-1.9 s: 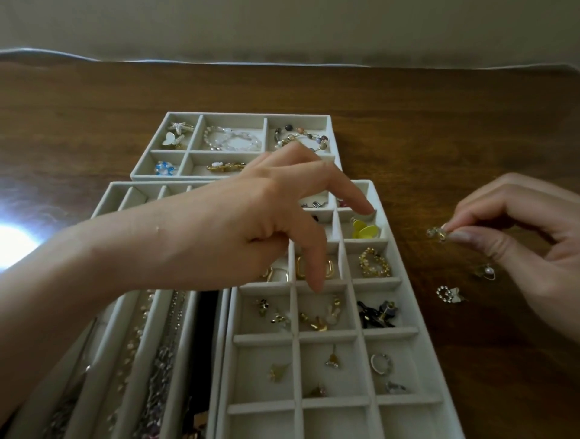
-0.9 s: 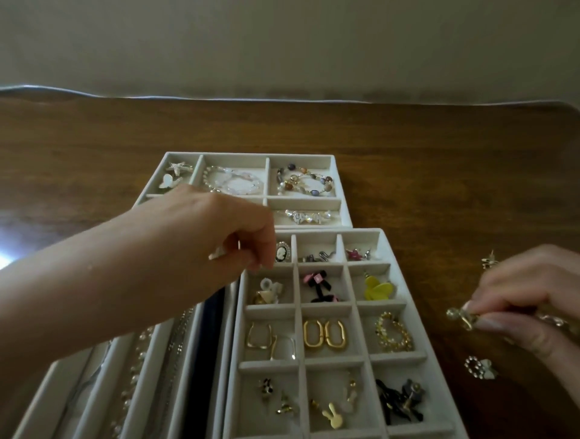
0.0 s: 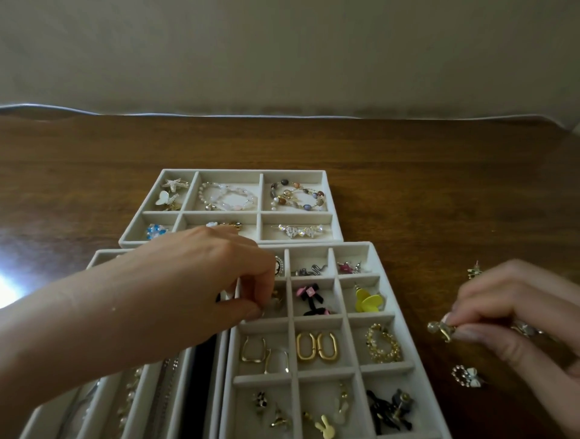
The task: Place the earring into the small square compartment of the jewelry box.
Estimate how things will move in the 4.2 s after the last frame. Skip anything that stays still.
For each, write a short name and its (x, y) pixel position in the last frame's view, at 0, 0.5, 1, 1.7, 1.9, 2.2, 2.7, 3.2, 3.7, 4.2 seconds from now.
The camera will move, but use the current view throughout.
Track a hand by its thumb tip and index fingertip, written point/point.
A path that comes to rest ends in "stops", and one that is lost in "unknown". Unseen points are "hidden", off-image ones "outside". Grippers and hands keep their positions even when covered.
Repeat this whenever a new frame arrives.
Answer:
gold crystal drop earring: hidden hidden (431, 331) (433, 319) (433, 326) outside outside outside outside outside

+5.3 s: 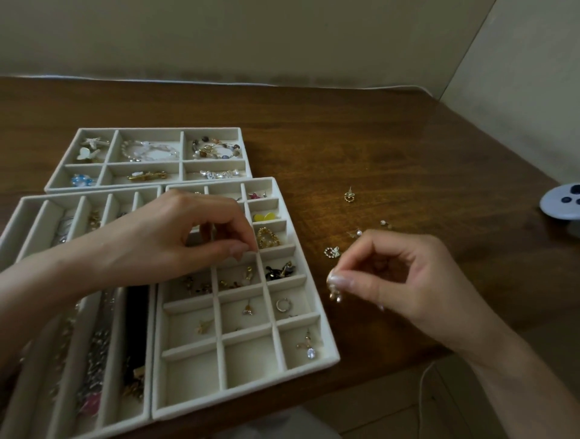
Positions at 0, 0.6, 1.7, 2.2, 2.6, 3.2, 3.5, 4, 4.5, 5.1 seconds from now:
gold crystal drop earring: (335, 291) (295, 355) stops
beaded wreath earring with bow: (350, 196) (350, 196) (350, 196) (350, 196) (349, 201) (292, 244) (247, 345) (255, 353) stops
left hand: (251, 248)/(263, 248) (251, 246)/(262, 246) (269, 228)/(271, 222) (341, 185)/(339, 164) (359, 194)/(359, 188) (301, 245)/(295, 234) (263, 352)/(263, 334) (200, 326)/(203, 308) (204, 341)/(215, 318) (222, 328)/(248, 329)
right hand: (335, 286)/(335, 284) (348, 255)/(339, 241) (332, 254)/(322, 229) (398, 209)/(390, 198) (393, 210)/(384, 203) (372, 227)/(367, 211) (374, 224)/(368, 212) (376, 224)/(369, 215) stops

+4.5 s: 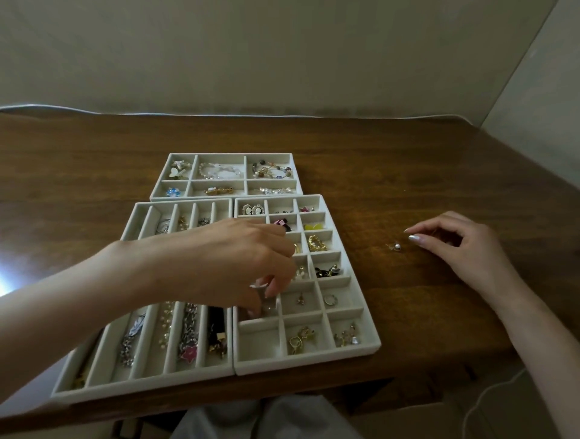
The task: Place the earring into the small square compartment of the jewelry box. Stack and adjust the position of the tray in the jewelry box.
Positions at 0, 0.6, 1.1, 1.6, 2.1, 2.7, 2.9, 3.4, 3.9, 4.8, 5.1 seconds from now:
pearl earring: (396, 247) (396, 247) (396, 247) (396, 247) (396, 247) (396, 247) (397, 248) (356, 247) (268, 351) (258, 348) (258, 348)
pearl earring: (420, 241) (420, 241) (420, 241) (420, 241) (420, 241) (420, 241) (420, 241) (412, 244) (414, 242) (247, 354) (247, 354)
small silver hoop earring: hidden hidden hidden (343, 310) (331, 293) stops
left hand: (267, 320)/(278, 300) (282, 311)/(303, 312) (311, 279)/(329, 280) (347, 301)/(359, 302) (351, 268)/(358, 272) (403, 256)/(402, 237) (404, 252)/(402, 239) (365, 259)/(364, 243) (275, 364)/(282, 343) (203, 221)/(211, 218) (219, 204)/(224, 201)
right hand: (416, 238)/(408, 231) (416, 239)/(407, 232) (415, 241)/(406, 233) (413, 242)/(404, 235) (413, 244)/(404, 234) (437, 229)/(420, 216) (426, 233)/(418, 220) (413, 243)/(419, 237) (417, 245)/(414, 236) (287, 308)/(272, 290) (340, 225)/(331, 217)

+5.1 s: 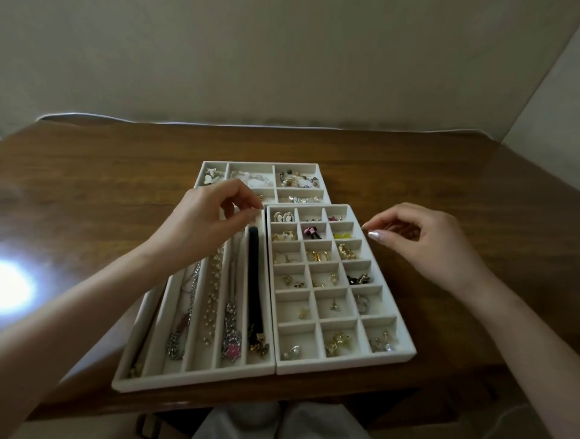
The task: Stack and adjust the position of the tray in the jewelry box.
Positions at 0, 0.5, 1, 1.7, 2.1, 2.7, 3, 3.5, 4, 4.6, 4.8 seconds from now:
white six-compartment jewelry tray: (263, 186) (263, 186) (261, 186) (263, 175) (268, 259) (267, 291) stops
pale pearl bead bracelet: (251, 178) (251, 178) (251, 178) (251, 178) (251, 178) (251, 178) (259, 262) (254, 265) (260, 267) (254, 277) (254, 277)
multicolored bead bracelet: (298, 179) (298, 179) (298, 179) (298, 179) (298, 179) (298, 179) (298, 179) (298, 179) (298, 179) (298, 179) (333, 264)
left hand: (257, 211)/(262, 208) (235, 180)/(235, 179) (200, 178)/(196, 182) (179, 152)/(174, 171) (174, 230)/(169, 247) (163, 241)/(166, 245) (206, 259)/(247, 272) (198, 259)/(236, 270) (199, 257)/(252, 271) (252, 229)/(302, 237) (285, 246)/(332, 266)
right hand: (371, 235)/(363, 227) (337, 193)/(330, 191) (316, 183)/(322, 190) (329, 165)/(335, 172) (345, 237)/(356, 246) (350, 244)/(348, 244) (305, 254)/(258, 271) (302, 256)/(255, 274) (305, 255)/(260, 275) (366, 211)/(321, 231) (382, 246)/(339, 261)

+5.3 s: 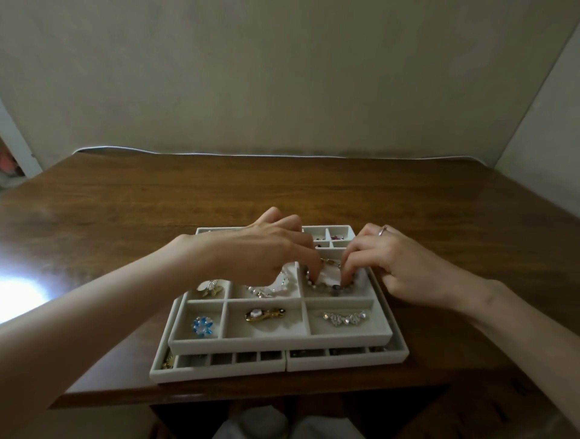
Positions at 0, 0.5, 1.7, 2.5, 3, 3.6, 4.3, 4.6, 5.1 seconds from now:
multicolored bead bracelet: (330, 276) (333, 280) (333, 247) (333, 268) (328, 273) (324, 276) stops
left hand: (279, 255)/(322, 275) (301, 228)/(309, 233) (332, 230)/(325, 221) (328, 258)/(325, 247) (303, 257)/(321, 269) (292, 270)/(320, 282) (295, 242)/(317, 246) (236, 238)/(244, 239) (196, 261)/(195, 259)
right hand: (382, 267)/(338, 283) (333, 289)/(325, 282) (335, 232)/(326, 207) (341, 264)/(337, 238) (363, 262)/(335, 270) (370, 269)/(336, 277) (348, 306)/(341, 305) (299, 280)/(293, 279) (266, 262)/(264, 265)

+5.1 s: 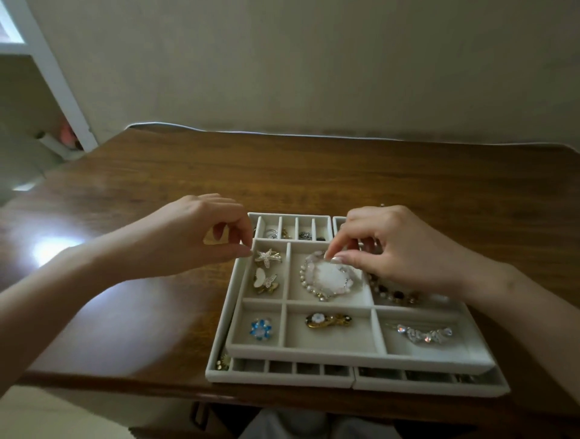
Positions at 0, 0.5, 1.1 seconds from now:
left hand: (256, 254)/(251, 249) (281, 309)/(276, 298) (311, 319)/(320, 318)
right hand: (330, 259)/(326, 262) (357, 285)/(353, 282) (345, 327)/(335, 330)

